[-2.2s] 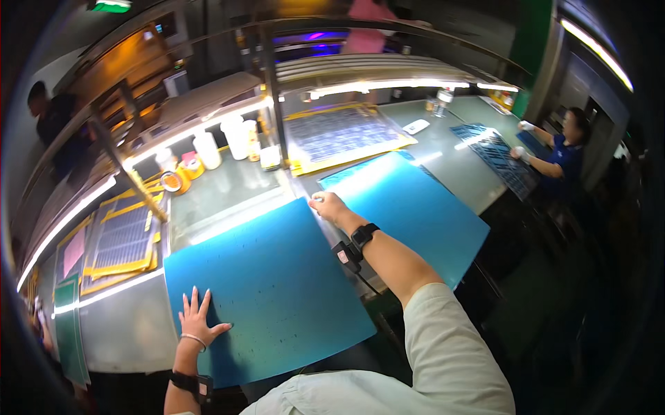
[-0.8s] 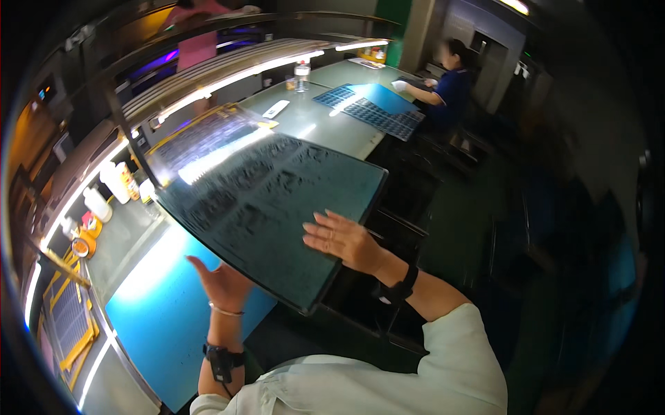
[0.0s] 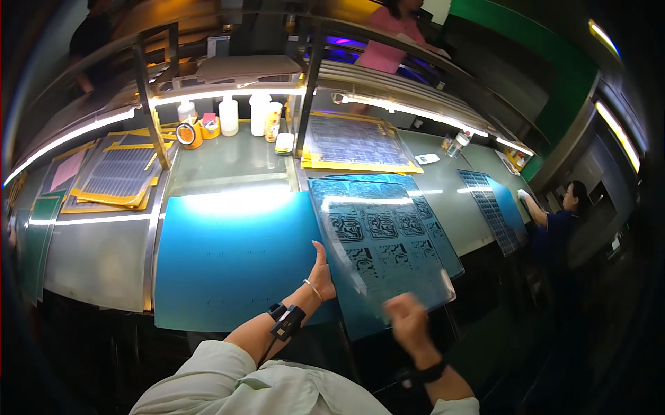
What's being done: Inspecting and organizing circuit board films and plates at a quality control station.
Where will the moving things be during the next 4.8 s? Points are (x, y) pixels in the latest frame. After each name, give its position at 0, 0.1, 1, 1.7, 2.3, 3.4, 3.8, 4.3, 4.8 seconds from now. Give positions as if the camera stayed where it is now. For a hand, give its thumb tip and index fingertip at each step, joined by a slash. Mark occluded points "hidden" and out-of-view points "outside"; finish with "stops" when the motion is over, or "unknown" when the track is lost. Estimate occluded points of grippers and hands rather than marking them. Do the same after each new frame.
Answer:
blue plate: (379, 254) (382, 258) (403, 257) (385, 236) stops
transparent circuit film: (379, 244) (389, 232) (378, 215) (259, 256) (245, 261) stops
left hand: (317, 241)/(357, 250) (335, 240)/(364, 252) (361, 250)/(365, 262) (178, 239)/(185, 238) (167, 208)/(171, 207) (188, 206)/(186, 198) (186, 210)/(181, 198) (190, 209)/(179, 195) (171, 308)/(151, 292)
right hand: (390, 307)/(392, 308) (436, 271)/(435, 275) (511, 274)/(510, 270) (363, 320)/(360, 318) (349, 316)/(351, 320) (355, 312)/(360, 314) (323, 231)/(326, 210) (323, 236)/(329, 215) (362, 309)/(355, 305)

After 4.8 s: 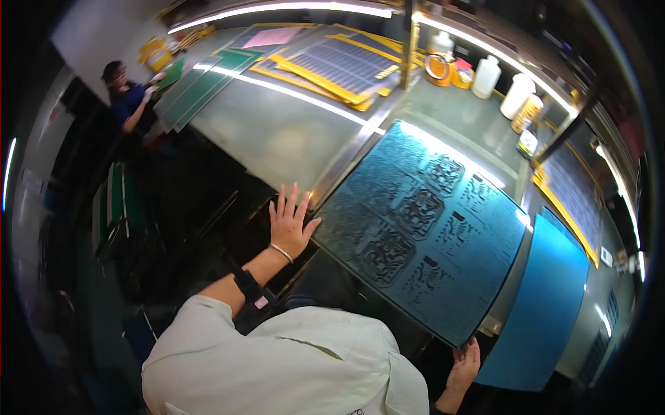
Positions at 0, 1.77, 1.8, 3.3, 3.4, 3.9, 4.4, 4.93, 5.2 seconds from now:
blue plate: (540, 306) (540, 306) (540, 306) (534, 383) (517, 406) outside outside (482, 399) (483, 400)
left hand: (319, 221)/(309, 194) (404, 288)/(409, 287) (400, 286)/(406, 286) (465, 322)/(471, 319) (487, 340)/(489, 335) (410, 331)/(405, 326) (385, 305)/(386, 305) (345, 272)/(343, 271) (345, 273)/(343, 272)

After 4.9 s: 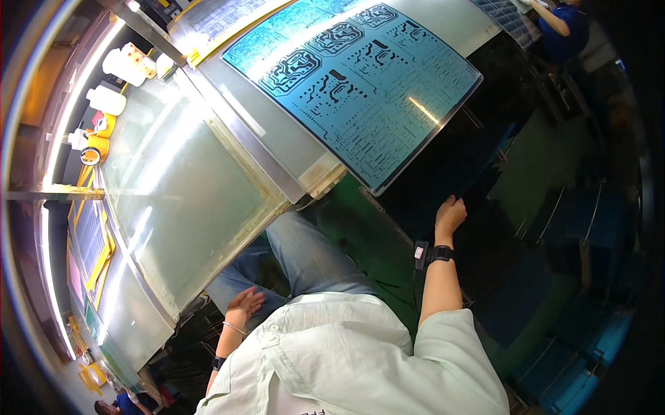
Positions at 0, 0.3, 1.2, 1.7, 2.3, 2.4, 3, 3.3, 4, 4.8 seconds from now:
left hand: (250, 292)/(254, 288) (252, 290)/(255, 287) (254, 285)/(258, 281) (254, 286)/(257, 281) (253, 285)/(257, 280) (254, 285)/(257, 279) (244, 292)/(248, 286) (253, 290)/(255, 285) (262, 285)/(264, 282) (205, 293)/(221, 283)
right hand: (454, 194)/(454, 198) (457, 196)/(455, 199) (452, 188)/(451, 192) (452, 183)/(451, 189) (452, 182)/(451, 188) (452, 178)/(451, 185) (451, 166)/(456, 168) (430, 148)/(447, 148) (440, 166)/(448, 166) (446, 172)/(452, 172)

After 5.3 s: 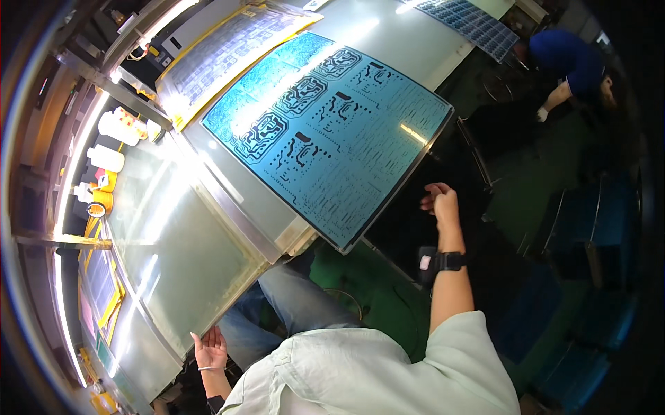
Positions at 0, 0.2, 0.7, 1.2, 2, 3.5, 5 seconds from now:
left hand: (189, 331)/(207, 328) (184, 332)/(203, 328) (180, 335)/(198, 332) (180, 318)/(195, 317) (173, 314)/(188, 315) (174, 329)/(187, 329) (224, 327)/(240, 326)
right hand: (432, 189)/(426, 193) (410, 198)/(405, 192) (439, 144)/(434, 148) unknown

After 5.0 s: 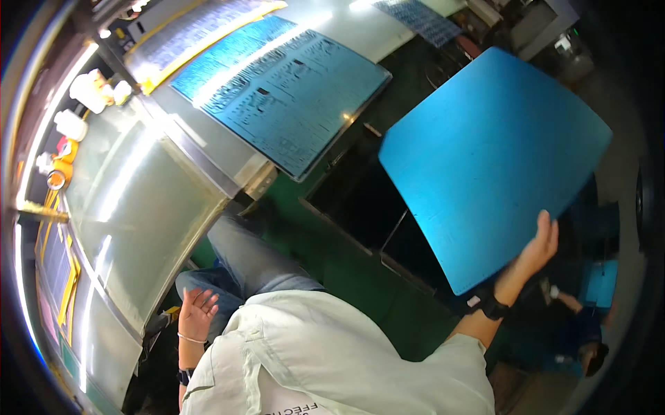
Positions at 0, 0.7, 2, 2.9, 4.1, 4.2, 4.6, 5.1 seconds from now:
transparent circuit film: (283, 93) (283, 93) (317, 88) (285, 92) (268, 14) (233, 64) (199, 162) (164, 215)
blue plate: (283, 93) (283, 93) (320, 87) (291, 90) (302, 105) (299, 83) stops
blue plate: (490, 161) (172, 151) (154, 225) stops
left hand: (183, 292)/(199, 290) (187, 331)/(185, 294) (129, 309)/(144, 306) (227, 133)/(259, 122) (233, 140)/(261, 155) (159, 168)/(204, 159) (140, 238)/(140, 235) (134, 311)/(141, 323)
right hand: (546, 213)/(545, 209) (212, 239)/(208, 224) (397, 96)/(389, 97) (306, 217)/(292, 189) (477, 45)/(473, 32) (455, 100)/(429, 74) (317, 151)/(317, 134) (270, 193)/(277, 190)

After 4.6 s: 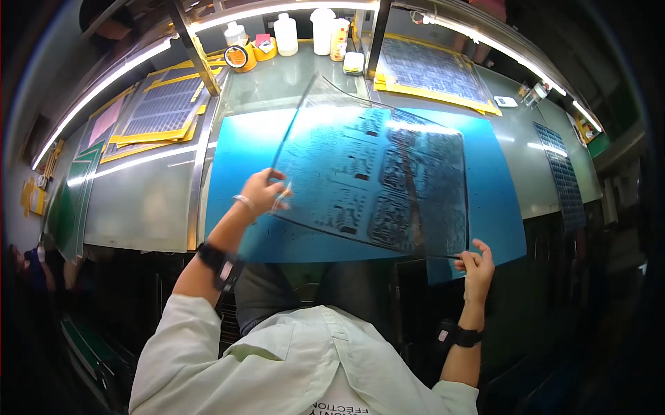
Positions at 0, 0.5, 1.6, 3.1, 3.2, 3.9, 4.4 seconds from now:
transparent circuit film: (374, 176) (314, 184) (303, 190) (294, 179) (293, 179) (290, 170) (291, 176)
left hand: (285, 183)/(283, 179) (213, 222)/(206, 234) (211, 250)/(208, 248) (227, 201)/(225, 180) (228, 190)/(226, 169) (240, 137)/(231, 122) (240, 133)/(225, 120)
right hand: (466, 253)/(474, 241) (415, 252)/(422, 255) (418, 252)/(424, 255) (396, 147)/(401, 129) (393, 142)/(399, 125) (393, 134)/(396, 116) (398, 220)/(408, 188)

